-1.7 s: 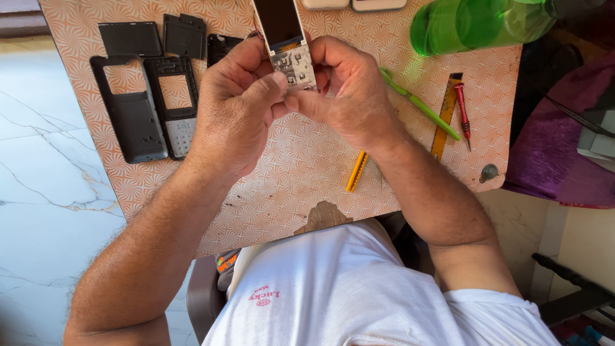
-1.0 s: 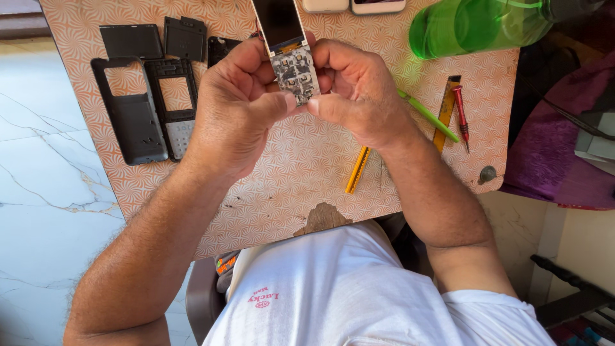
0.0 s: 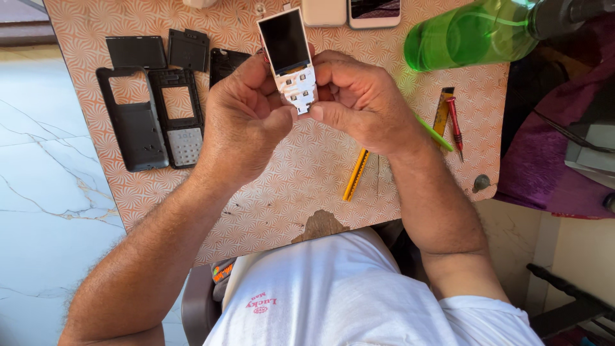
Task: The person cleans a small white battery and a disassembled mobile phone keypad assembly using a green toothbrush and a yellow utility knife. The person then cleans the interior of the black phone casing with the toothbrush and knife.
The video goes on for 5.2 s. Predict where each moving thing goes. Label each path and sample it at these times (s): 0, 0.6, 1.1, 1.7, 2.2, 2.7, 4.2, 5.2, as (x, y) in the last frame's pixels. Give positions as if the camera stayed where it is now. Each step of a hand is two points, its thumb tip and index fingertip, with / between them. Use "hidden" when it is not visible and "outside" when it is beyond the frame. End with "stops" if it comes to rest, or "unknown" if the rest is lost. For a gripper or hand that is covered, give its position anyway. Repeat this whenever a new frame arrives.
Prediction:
left hand: (292, 113)/(299, 51) (285, 85)/(301, 53) (291, 87)/(302, 51) (291, 88)/(303, 58) (286, 87)/(298, 64) (283, 86)/(296, 56) (283, 81)/(299, 63) (281, 86)/(300, 72)
right hand: (309, 114)/(299, 92) (309, 84)/(304, 93) (305, 79)/(306, 91) (312, 70)/(297, 73) (314, 69)/(295, 66) (300, 93)/(297, 83) (312, 75)/(289, 62) (300, 81)/(301, 90)

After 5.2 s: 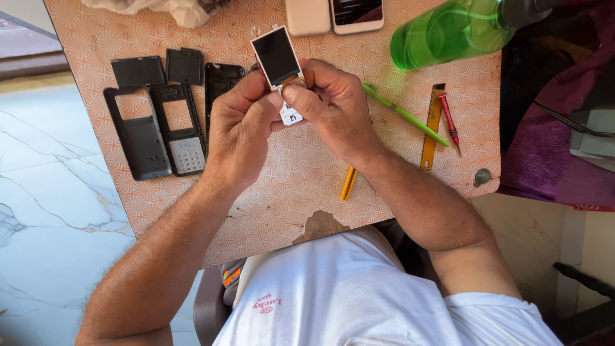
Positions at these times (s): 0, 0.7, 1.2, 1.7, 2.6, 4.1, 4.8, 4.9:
phone circuit board with screen: (283, 78) (279, 74) (278, 76) (277, 80) (272, 72) stops
left hand: (274, 98)/(292, 84) (268, 94)/(288, 75) (274, 94)/(288, 74) (273, 93)/(287, 67) (273, 94)/(281, 79) (278, 99)/(284, 88) (275, 97)/(281, 91) (274, 97)/(281, 92)
right hand: (292, 92)/(294, 101) (277, 113)/(275, 90) (278, 122)/(272, 80) (290, 100)/(294, 99) (297, 100)/(297, 94) (284, 118)/(289, 97) (297, 116)/(290, 98) (298, 111)/(292, 100)

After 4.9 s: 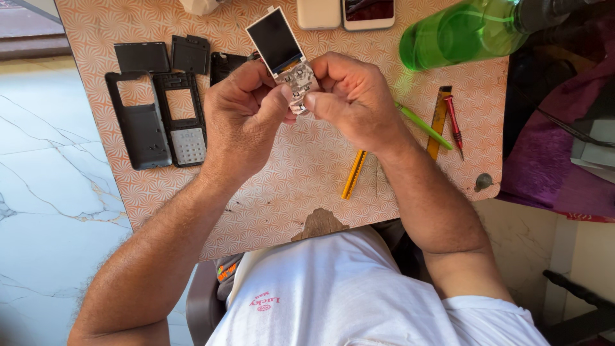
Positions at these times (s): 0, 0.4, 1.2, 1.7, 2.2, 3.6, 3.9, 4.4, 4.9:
phone circuit board with screen: (286, 63) (285, 65) (288, 65) (287, 66) (288, 69) (300, 74) (298, 75) (297, 76) (303, 73)
left hand: (285, 87)/(292, 83) (284, 85)/(290, 83) (286, 90)/(292, 85) (285, 90)/(292, 84) (286, 91)/(293, 83) (302, 101)/(303, 99) (295, 97)/(301, 96) (290, 96)/(297, 96) (302, 110)/(305, 92)
right hand: (307, 103)/(302, 92) (308, 108)/(298, 87) (312, 104)/(300, 91) (330, 106)/(303, 90) (323, 102)/(304, 92) (317, 80)/(317, 99) (324, 80)/(322, 99) (321, 92)/(319, 105) (306, 91)/(319, 102)

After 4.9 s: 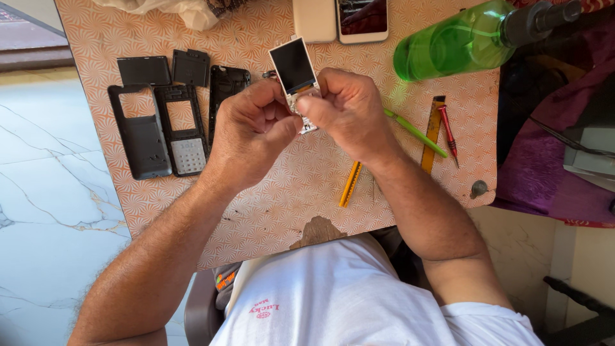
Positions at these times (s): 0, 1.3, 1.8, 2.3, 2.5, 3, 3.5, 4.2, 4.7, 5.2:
phone circuit board with screen: (300, 86) (297, 84) (299, 84) (295, 83) (295, 83) (295, 83) (292, 79) (286, 77) stops
left hand: (299, 120)/(302, 103) (297, 120)/(295, 108) (295, 122)/(295, 109) (294, 119)/(298, 107) (284, 115)/(298, 105) (283, 110)/(296, 107) (278, 107)/(294, 101) (290, 106)/(290, 98) stops
right hand: (303, 103)/(315, 113) (301, 98)/(290, 98) (307, 94)/(294, 102) (312, 89)/(307, 107) (306, 93)/(306, 107) (297, 113)/(300, 105) (290, 125)/(291, 104) (300, 124)/(296, 104) (299, 126)/(294, 105) (307, 122)/(301, 109)

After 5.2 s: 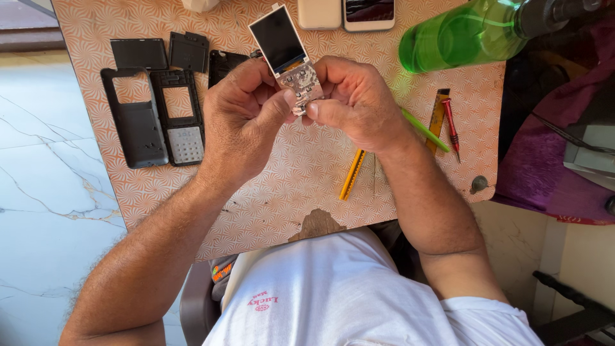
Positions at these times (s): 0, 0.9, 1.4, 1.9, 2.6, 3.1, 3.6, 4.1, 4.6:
phone circuit board with screen: (289, 62) (293, 66) (297, 73) (299, 78) (297, 75) (290, 70) (294, 69) (319, 86) (310, 113)
left hand: (292, 93)/(293, 84) (294, 98)/(296, 91) (298, 103)/(297, 98) (291, 96)/(295, 102) (287, 91)/(294, 98) (282, 85)/(293, 89) (282, 85)/(295, 94) (302, 106)/(315, 105) (292, 109)/(317, 92)
right hand: (311, 110)/(305, 96) (313, 101)/(310, 103) (316, 80)/(311, 99) (319, 83)/(302, 96) (309, 88)/(298, 99) (311, 102)/(301, 100) (308, 98)/(307, 92) (332, 113)/(334, 104) (325, 144)/(328, 132)

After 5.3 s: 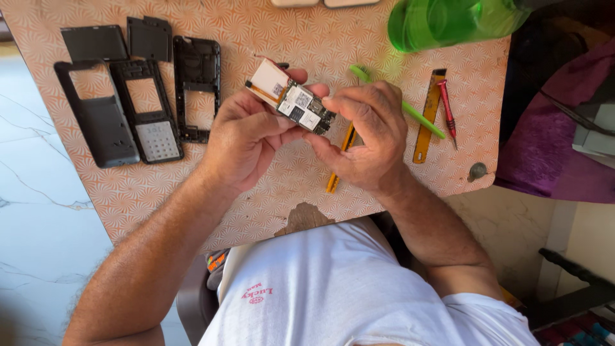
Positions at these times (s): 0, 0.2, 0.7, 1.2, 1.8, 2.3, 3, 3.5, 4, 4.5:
phone circuit board with screen: (291, 97) (290, 96) (288, 96) (297, 105) (292, 107) (295, 130) (323, 128) (311, 134) (318, 140) (318, 140)
black inner phone frame: (197, 89) (197, 89) (197, 89) (197, 89) (197, 89) (197, 89) (197, 89) (237, 115) (269, 117) (281, 136)
green toothbrush: (408, 110) (408, 110) (408, 110) (408, 110) (408, 110) (408, 110) (408, 110) (408, 110) (408, 110) (368, 121)
left hand: (286, 121)/(300, 75) (287, 123)/(304, 75) (285, 125)/(305, 78) (298, 124)/(314, 87) (302, 118)/(304, 90) (306, 117)/(305, 108) (211, 85)/(149, 53) (243, 91)/(231, 95) (231, 87)/(280, 80) (251, 106)/(302, 88)
right hand: (309, 132)/(330, 105) (307, 134)/(330, 102) (298, 135)/(323, 100) (295, 130)/(313, 98) (306, 121)/(314, 97) (318, 122)/(320, 109) (340, 104)/(333, 95) (311, 110)/(311, 95) (412, 108)/(420, 98) (385, 133)/(389, 114)

